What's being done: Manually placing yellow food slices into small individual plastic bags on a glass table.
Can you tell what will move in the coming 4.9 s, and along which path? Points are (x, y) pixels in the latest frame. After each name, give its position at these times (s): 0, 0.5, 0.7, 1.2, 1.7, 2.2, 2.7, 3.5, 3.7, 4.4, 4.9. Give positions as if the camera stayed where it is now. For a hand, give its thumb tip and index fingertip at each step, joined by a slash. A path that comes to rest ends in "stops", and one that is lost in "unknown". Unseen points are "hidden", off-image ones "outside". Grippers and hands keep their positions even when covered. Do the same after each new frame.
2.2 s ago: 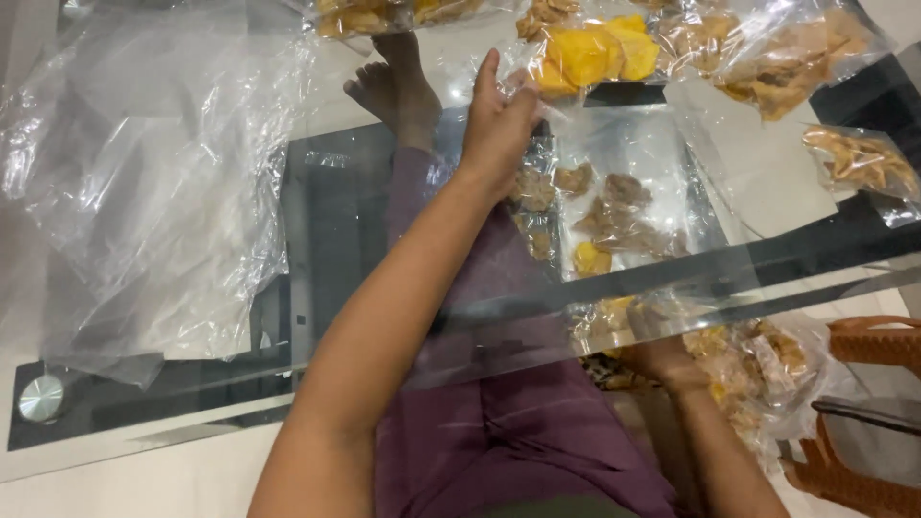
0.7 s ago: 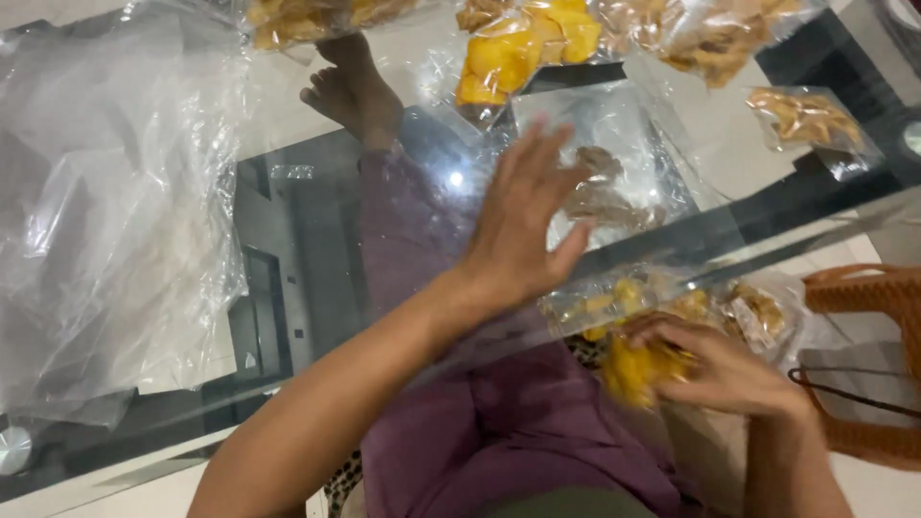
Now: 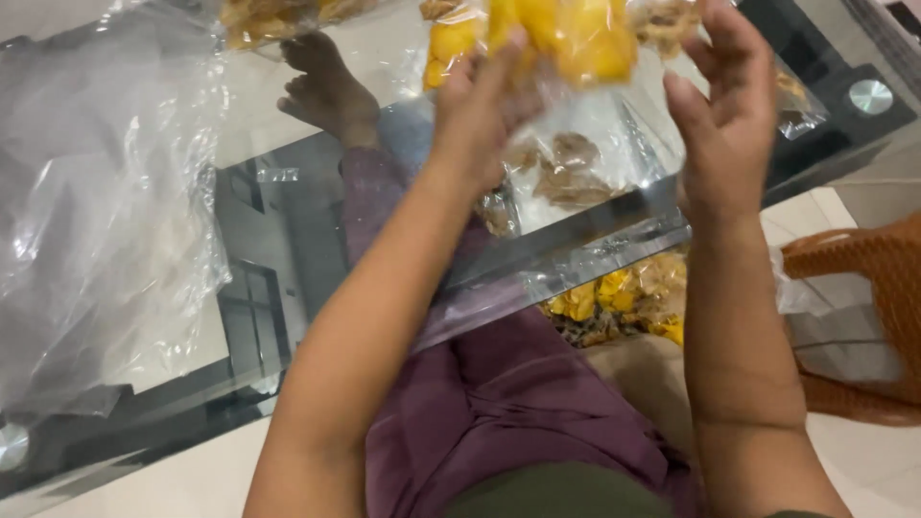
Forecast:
small bag of round yellow slices: (568, 39) (497, 61) (504, 103) stops
small bag of overlapping yellow slices: hidden hidden hidden hidden hidden (637, 314) (615, 45) (592, 42) stops
small bag of wide yellow slices: (578, 299) (578, 299) (588, 294) (599, 297) (706, 248) outside stops
left hand: (515, 37)/(505, 54) (494, 39)/(434, 4) (595, 163)/(563, 107) (609, 325)/(581, 303) (671, 287)/(661, 239) (545, 52)/(499, 11) (518, 157)/(511, 131) (244, 206)/(142, 165) (222, 218)/(168, 230) (224, 168)/(164, 154) (156, 169)/(163, 173)
right hand: (671, 92)/(707, 31) (659, 280)/(672, 257) (597, 288)/(612, 259) (611, 289)/(618, 277) (602, 260)/(600, 263) (639, 300)/(634, 299) outside (535, 208)/(525, 173) (530, 176)/(520, 137) (351, 218)/(337, 176) (355, 209)/(343, 177)

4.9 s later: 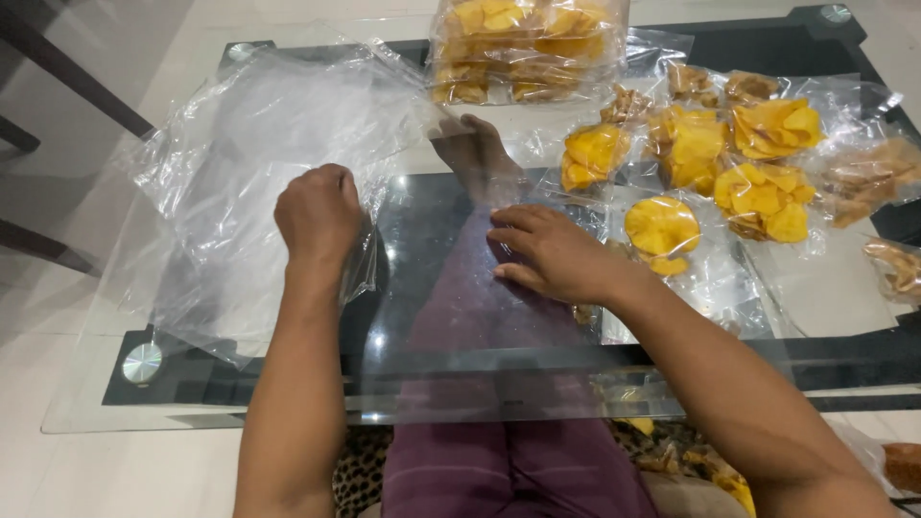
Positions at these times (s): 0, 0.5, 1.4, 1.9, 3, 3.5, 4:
large clear plastic bag: (360, 209) (476, 184) (501, 218) (510, 224) (525, 227) (502, 199) (511, 190)
left hand: (343, 182)/(345, 185) (477, 232)/(481, 235) (557, 244)/(519, 201) (488, 193)/(493, 187) (625, 349)/(646, 329) (582, 212)/(580, 189) (566, 159)/(560, 110)
right hand: (495, 271)/(490, 238) (654, 109)/(568, 137) (547, 218)/(554, 218) (571, 223)/(595, 220) (476, 306)/(455, 230) (543, 251)/(538, 229) (675, 199)/(711, 204)

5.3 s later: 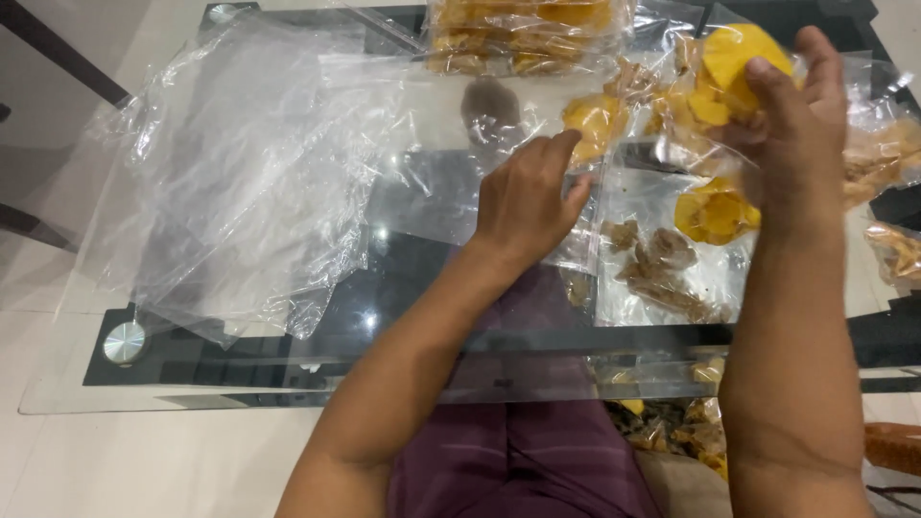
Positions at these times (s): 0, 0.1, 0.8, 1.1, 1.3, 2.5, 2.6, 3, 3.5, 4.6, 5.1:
small bag of round yellow slices: (738, 75) (694, 86) (549, 205) (538, 230) (529, 230) (522, 241) (520, 245) (515, 245) (528, 244) (541, 231) (531, 229)
left hand: (586, 177)/(577, 132) (610, 177)/(595, 114) (528, 147)/(528, 139) (533, 167)/(535, 155) (533, 160)/(538, 147) (513, 169)/(527, 158) (526, 170)/(528, 161) (540, 176)/(531, 154) (532, 178)/(539, 157) (505, 177)/(526, 157) (526, 178)/(523, 147)
right hand: (747, 70)/(795, 34) (718, 72)/(747, 40) (649, 121)/(601, 124) (567, 163)/(565, 143) (571, 157)/(565, 147) (581, 170)/(569, 160) (578, 172)/(565, 163) (572, 171)/(567, 160) (567, 177)/(560, 165) (572, 175)/(563, 159) (565, 181)/(560, 155)

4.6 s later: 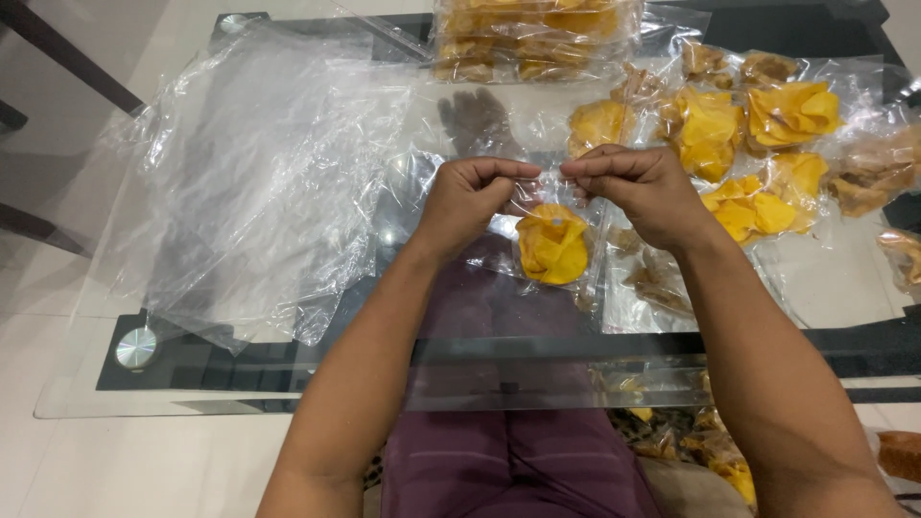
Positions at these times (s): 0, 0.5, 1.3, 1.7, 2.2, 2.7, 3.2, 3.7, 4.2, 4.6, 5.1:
small bag of round yellow slices: (553, 242) (550, 240) (555, 232) (553, 227) (543, 224) (540, 221) (540, 211) (521, 140) (534, 160) (617, 101) (644, 138)
left hand: (513, 184)/(534, 164) (534, 185)/(530, 155) (519, 179)/(531, 161) (505, 182)/(535, 160) (523, 181)/(525, 154) (518, 185)/(525, 167) (529, 179)/(526, 167) (539, 166)/(538, 167) (589, 205)/(589, 203) (576, 213)/(550, 162) (528, 206)/(528, 187)
right hand: (580, 182)/(570, 166) (572, 188)/(568, 162) (579, 178)/(572, 161) (579, 177)/(570, 161) (578, 176)/(573, 158) (570, 185)/(568, 168) (574, 173)/(571, 171) (590, 148)/(569, 176) (584, 155)/(587, 181) (659, 105)/(653, 122) (701, 113)/(694, 139)

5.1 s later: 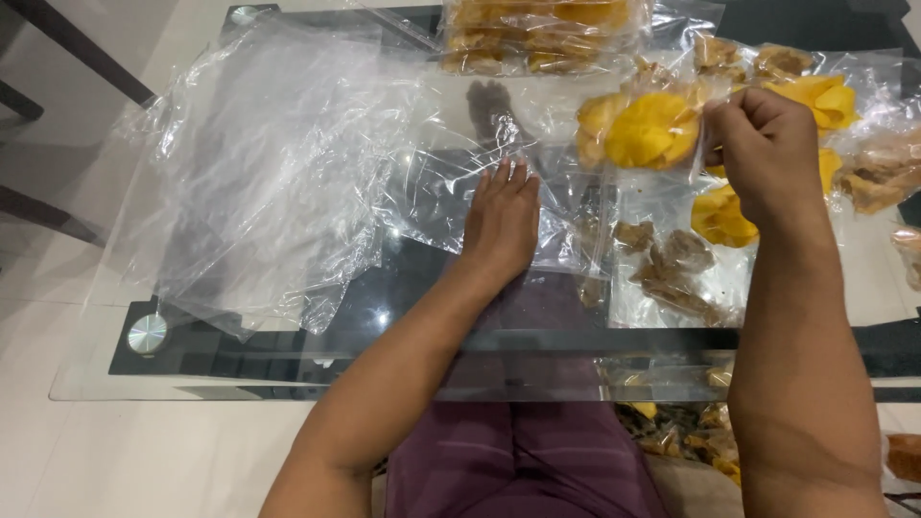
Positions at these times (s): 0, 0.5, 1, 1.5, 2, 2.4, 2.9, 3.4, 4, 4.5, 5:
small bag of round yellow slices: (652, 131) (637, 154) (511, 172) (403, 192) (350, 213) (351, 213) (352, 212) (364, 223) stops
small bag of overlapping yellow slices: (724, 216) (724, 216) (724, 216) (724, 216) (724, 216) (724, 216) (724, 216) (724, 216) (724, 216) (734, 211) (735, 197)
large clear plastic bag: (497, 180) (499, 179) (528, 191) (543, 207) (537, 224) (556, 226) (553, 224) (548, 208) (544, 187) stops
left hand: (534, 200)/(535, 181) (536, 186)/(541, 161) (602, 212)/(619, 186) (636, 253)/(657, 225) (639, 257)/(652, 218) (473, 191)/(472, 149) (468, 218)/(457, 174) (463, 205)/(442, 158) (531, 166)/(501, 109) (517, 166)/(497, 130) (520, 173)/(504, 142)
right hand: (710, 106)/(703, 132) (696, 132)/(686, 146) (605, 154)/(587, 163) (496, 187)/(495, 181) (434, 208)/(439, 214) (452, 201)/(446, 203) (457, 209)/(480, 217) (642, 144)/(646, 122) (758, 107)/(757, 89) (716, 252)/(737, 169) (723, 227)/(755, 163)

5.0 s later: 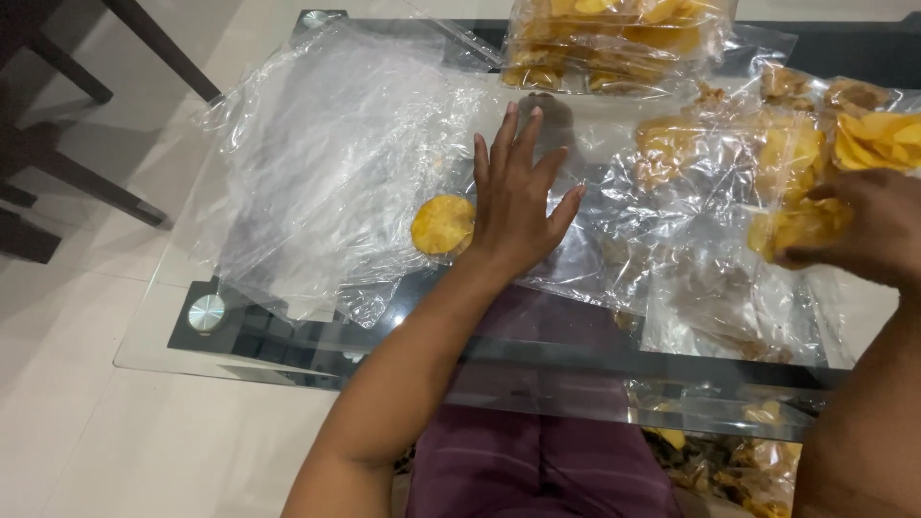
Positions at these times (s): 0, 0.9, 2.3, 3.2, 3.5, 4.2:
small bag of overlapping yellow slices: (799, 230) (889, 131) (606, 246) (602, 240) (605, 242) (612, 246)
left hand: (581, 188)/(566, 157) (624, 232)/(609, 188) (612, 203)/(613, 179) (600, 196)/(602, 185) (601, 191)/(603, 181) (585, 188)/(601, 170)
right hand: (778, 260)/(817, 197) outside (627, 210)/(627, 200) (631, 197)/(627, 185) (637, 198)/(631, 181) (649, 197)/(637, 178)

